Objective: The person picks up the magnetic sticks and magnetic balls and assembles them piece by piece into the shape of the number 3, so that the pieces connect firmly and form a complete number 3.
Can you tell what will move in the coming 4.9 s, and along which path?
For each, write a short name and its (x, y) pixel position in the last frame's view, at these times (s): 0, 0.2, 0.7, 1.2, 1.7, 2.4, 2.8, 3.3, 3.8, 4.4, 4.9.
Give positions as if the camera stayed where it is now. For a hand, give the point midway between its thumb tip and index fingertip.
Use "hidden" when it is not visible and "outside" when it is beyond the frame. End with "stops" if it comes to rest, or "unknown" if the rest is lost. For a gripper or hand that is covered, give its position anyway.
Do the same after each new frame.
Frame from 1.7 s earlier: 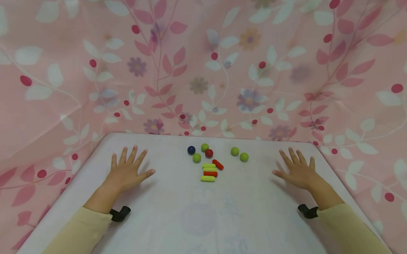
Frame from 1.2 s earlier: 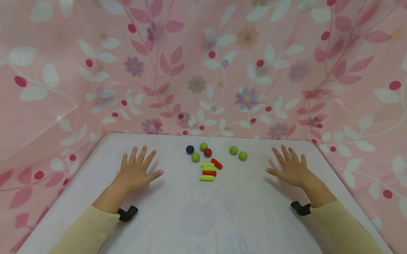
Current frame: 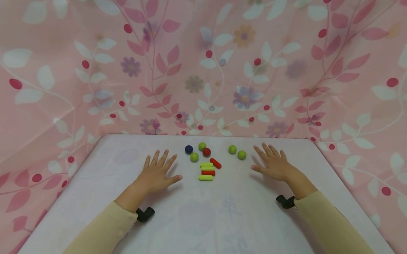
green magnetic ball: (242, 155) (242, 155) (242, 155) (242, 155) (242, 155) (241, 155) (241, 157) (241, 163) (240, 168) (234, 175) (231, 178)
yellow magnetic stick: (205, 178) (205, 178) (205, 178) (205, 178) (205, 178) (206, 178) (206, 178) (206, 179) (207, 177) (211, 177) (215, 178)
left hand: (177, 166) (179, 166) (185, 170) (191, 174) (198, 174) (201, 175) (201, 177) (202, 180) (203, 179) (208, 179) (212, 180)
right hand: (252, 157) (250, 157) (246, 155) (244, 156) (241, 154) (239, 154) (239, 158) (238, 165) (238, 171) (232, 178) (229, 181)

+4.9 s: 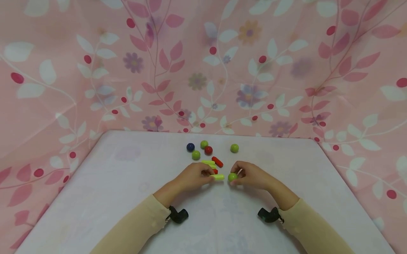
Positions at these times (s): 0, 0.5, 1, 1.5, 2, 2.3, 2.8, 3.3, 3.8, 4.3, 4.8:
green magnetic ball: (196, 155) (196, 155) (196, 155) (196, 155) (196, 155) (196, 155) (196, 155) (196, 155) (197, 159) (196, 162) (193, 169)
left hand: (213, 179) (214, 180) (214, 181) (211, 181) (207, 175) (201, 169) (196, 156) (198, 155) (198, 158) (196, 162) (193, 172)

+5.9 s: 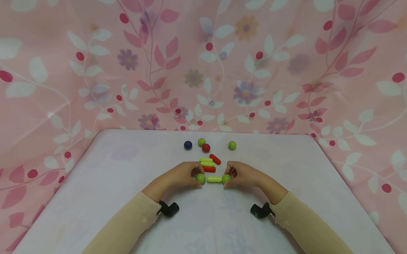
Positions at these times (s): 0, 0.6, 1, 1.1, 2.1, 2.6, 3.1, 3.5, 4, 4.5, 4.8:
red magnetic stick: (215, 159) (215, 159) (215, 159) (215, 159) (215, 159) (215, 159) (215, 159) (216, 159) (222, 160) (226, 164) (226, 165)
right hand: (225, 182) (224, 182) (225, 182) (225, 181) (226, 178) (222, 163) (214, 159) (214, 160) (221, 161) (226, 164) (225, 165)

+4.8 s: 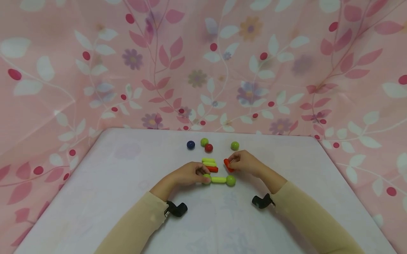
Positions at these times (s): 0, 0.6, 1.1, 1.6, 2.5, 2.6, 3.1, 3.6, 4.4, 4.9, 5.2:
green magnetic ball: (235, 146) (235, 146) (235, 146) (235, 146) (235, 146) (235, 146) (235, 146) (234, 146) (232, 152) stops
right hand: (228, 165) (227, 168) (228, 169) (229, 168) (236, 150) (236, 148) (236, 144) (233, 144) (230, 151) stops

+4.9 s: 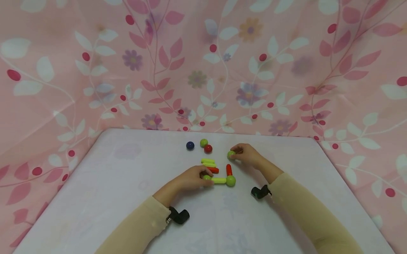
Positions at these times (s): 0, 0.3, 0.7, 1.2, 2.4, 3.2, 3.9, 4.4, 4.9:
left hand: (212, 181) (215, 182) (215, 182) (216, 182) (229, 182) (229, 182) (229, 183) (229, 184) (222, 180)

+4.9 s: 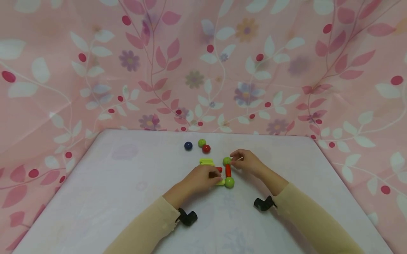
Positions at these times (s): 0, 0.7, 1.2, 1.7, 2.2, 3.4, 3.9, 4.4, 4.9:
red magnetic stick: (218, 169) (217, 170) (217, 169) (215, 168) (215, 166) (216, 162) (219, 156) (224, 150) (224, 151)
left hand: (220, 180) (214, 170) (214, 171) (211, 169) (211, 167) (212, 164) (216, 158) (222, 152) (224, 154)
right hand: (230, 161) (230, 170) (228, 171) (227, 173) (227, 173) (227, 176) stops

